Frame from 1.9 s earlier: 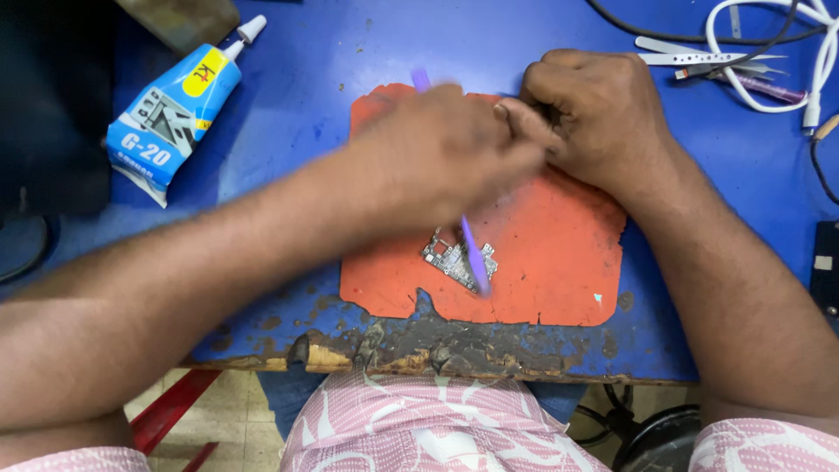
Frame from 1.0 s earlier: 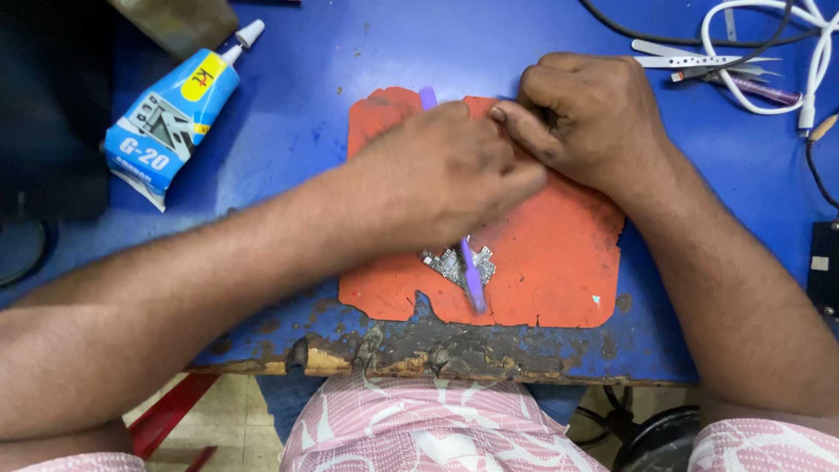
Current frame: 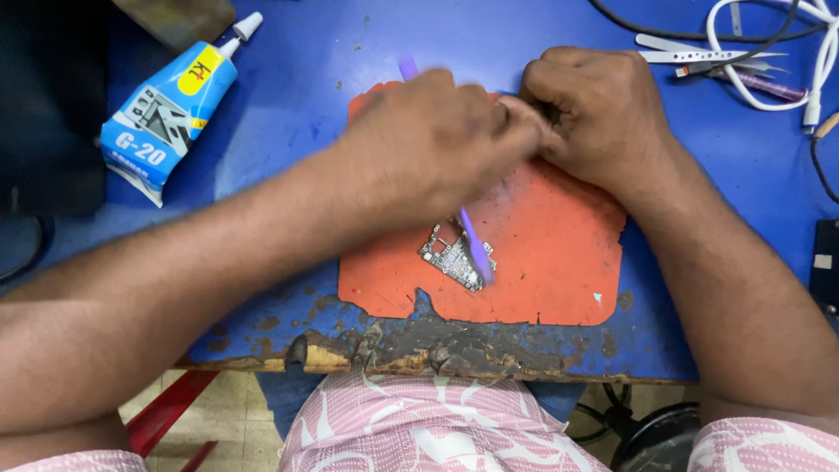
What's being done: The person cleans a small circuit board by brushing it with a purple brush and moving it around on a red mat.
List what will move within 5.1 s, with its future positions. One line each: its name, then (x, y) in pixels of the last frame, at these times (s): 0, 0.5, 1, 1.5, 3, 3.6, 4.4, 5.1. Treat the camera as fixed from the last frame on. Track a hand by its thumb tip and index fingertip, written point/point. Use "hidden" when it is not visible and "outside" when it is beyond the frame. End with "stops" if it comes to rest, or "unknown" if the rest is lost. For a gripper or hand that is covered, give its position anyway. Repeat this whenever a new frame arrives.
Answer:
purple toothbrush: (448, 170) (457, 186) (459, 190) (438, 151) (430, 135) (427, 141) (432, 156) (432, 148)
left hand: (491, 160)/(503, 126) (507, 175)/(504, 159) (508, 182)/(507, 166) (491, 144)/(497, 127) (485, 126)/(484, 111) (479, 135)/(485, 118) (486, 151)/(484, 134) (488, 145)/(500, 131)

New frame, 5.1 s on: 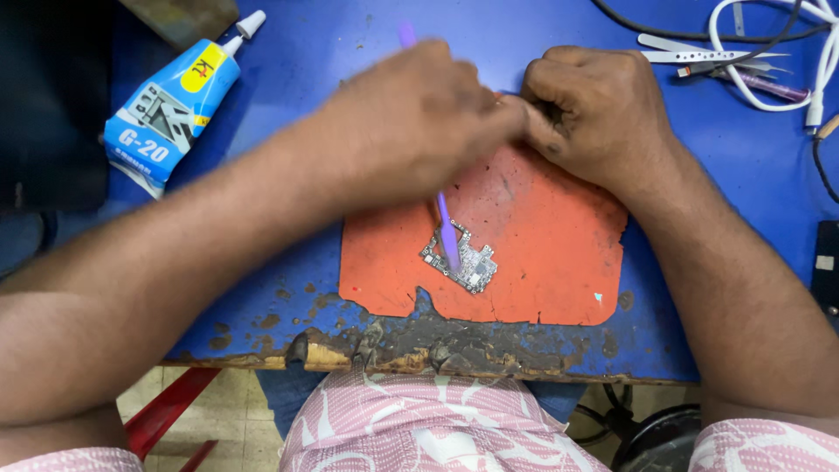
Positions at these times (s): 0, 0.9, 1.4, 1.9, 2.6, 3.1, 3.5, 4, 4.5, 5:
purple toothbrush: (431, 147) (446, 157) (439, 155) (450, 189) (437, 145) (454, 180) (444, 153) (450, 162) (456, 192) (438, 147)
left hand: (487, 145)/(499, 130) (496, 156)/(502, 136) (492, 151)/(499, 130) (495, 184)/(492, 172) (490, 139)/(485, 124) (500, 173)/(512, 146) (496, 147)/(502, 130) (495, 157)/(510, 132) (506, 188)/(498, 173) (488, 144)/(511, 125)

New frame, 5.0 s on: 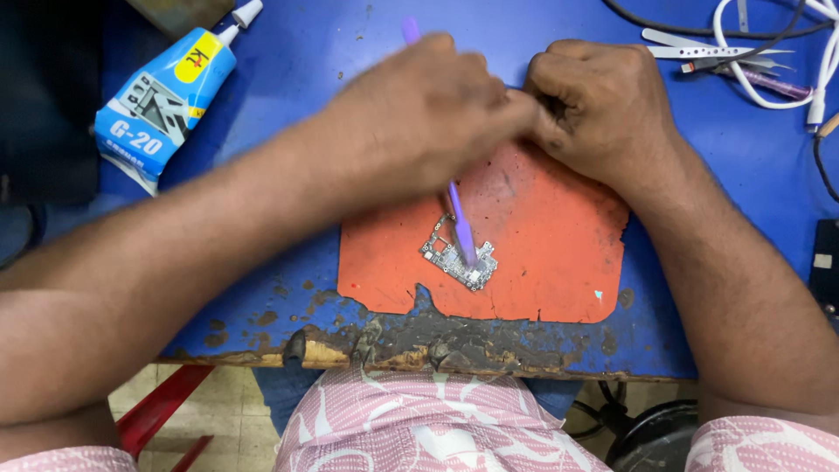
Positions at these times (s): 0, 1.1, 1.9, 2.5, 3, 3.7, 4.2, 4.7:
purple toothbrush: (442, 143) (443, 141) (454, 166) (453, 167) (446, 160) (439, 136) (442, 155) (438, 154)
left hand: (493, 141)/(516, 122) (504, 140)/(506, 123) (501, 159)/(513, 144) (501, 157)/(517, 147) (493, 153)/(508, 136) (488, 136)/(515, 117) (492, 150)/(495, 135) (481, 151)/(480, 140)

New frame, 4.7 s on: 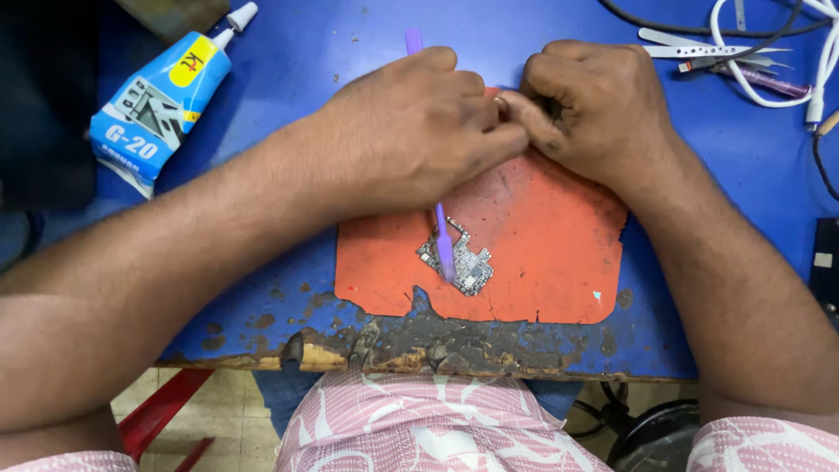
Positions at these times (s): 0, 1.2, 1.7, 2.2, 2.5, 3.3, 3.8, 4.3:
purple toothbrush: (433, 157) (425, 153) (425, 170) (425, 165) (428, 169) (437, 166) (434, 145) (450, 192)
left hand: (475, 154)/(475, 143) (476, 151)/(479, 136) (476, 168)/(469, 160) (475, 161)/(468, 152) (475, 166)/(469, 156) (477, 156)/(495, 137) (487, 143)/(487, 124) (495, 202)/(496, 181)
right hand: (514, 101)/(554, 103) (511, 102)/(551, 104) (502, 103)/(547, 107) (497, 101)/(548, 106) (502, 102)/(551, 105) (509, 100)/(554, 105) (507, 101)/(552, 106) (499, 102)/(554, 105)

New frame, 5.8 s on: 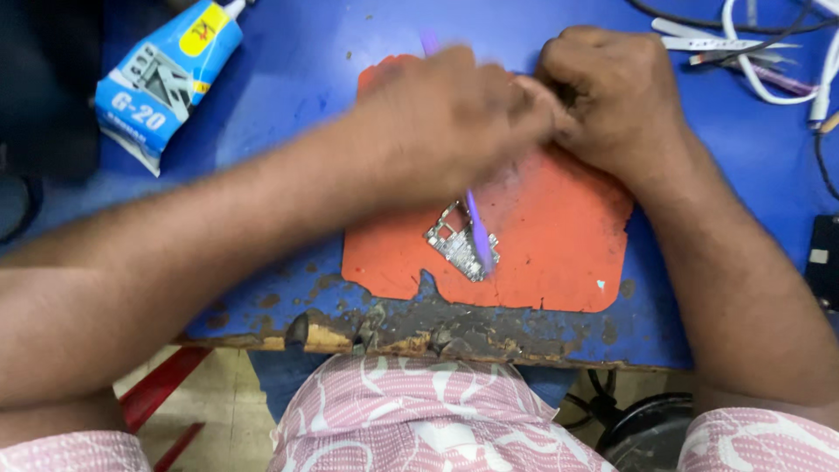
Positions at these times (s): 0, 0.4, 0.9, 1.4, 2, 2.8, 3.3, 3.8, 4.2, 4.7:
purple toothbrush: (459, 153) (441, 122) (456, 157) (457, 157) (446, 184) (419, 98) (405, 109) (391, 119) (381, 127) (384, 112)
small circuit board: (463, 245) (463, 245) (463, 245) (463, 245) (463, 245) (463, 245) (462, 234) (462, 172) (468, 183) (468, 183)
left hand: (501, 147)/(535, 129) (496, 116)/(492, 96) (512, 153)/(522, 134) (507, 155)/(509, 138) (494, 183)/(501, 157) (471, 89)/(477, 60) unknown
right hand: (529, 87)/(567, 91) (531, 83)/(572, 90) (525, 84)/(575, 92) (524, 85)/(573, 90) (524, 83)/(573, 89) (531, 80)/(580, 90) (457, 280)/(448, 199) (503, 185)/(508, 126) (561, 134)/(577, 128) (556, 140)/(572, 129)

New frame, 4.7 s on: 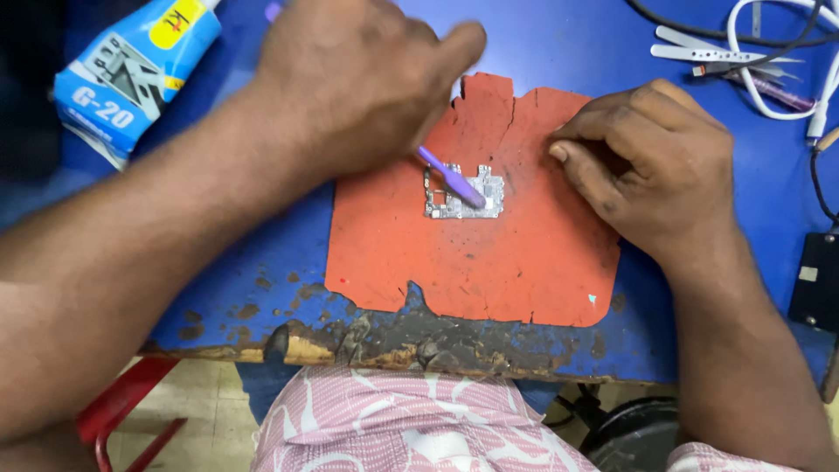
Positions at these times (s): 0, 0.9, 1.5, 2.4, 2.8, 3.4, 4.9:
purple toothbrush: (376, 109) (392, 113) (402, 121) (399, 111) (400, 113) (408, 134) (399, 162)
left hand: (432, 74)/(425, 67) (456, 77)/(440, 75) (469, 100)/(463, 84) (470, 95)/(468, 80) (469, 81)/(468, 66) (471, 99)/(467, 88) (458, 123)/(456, 101)

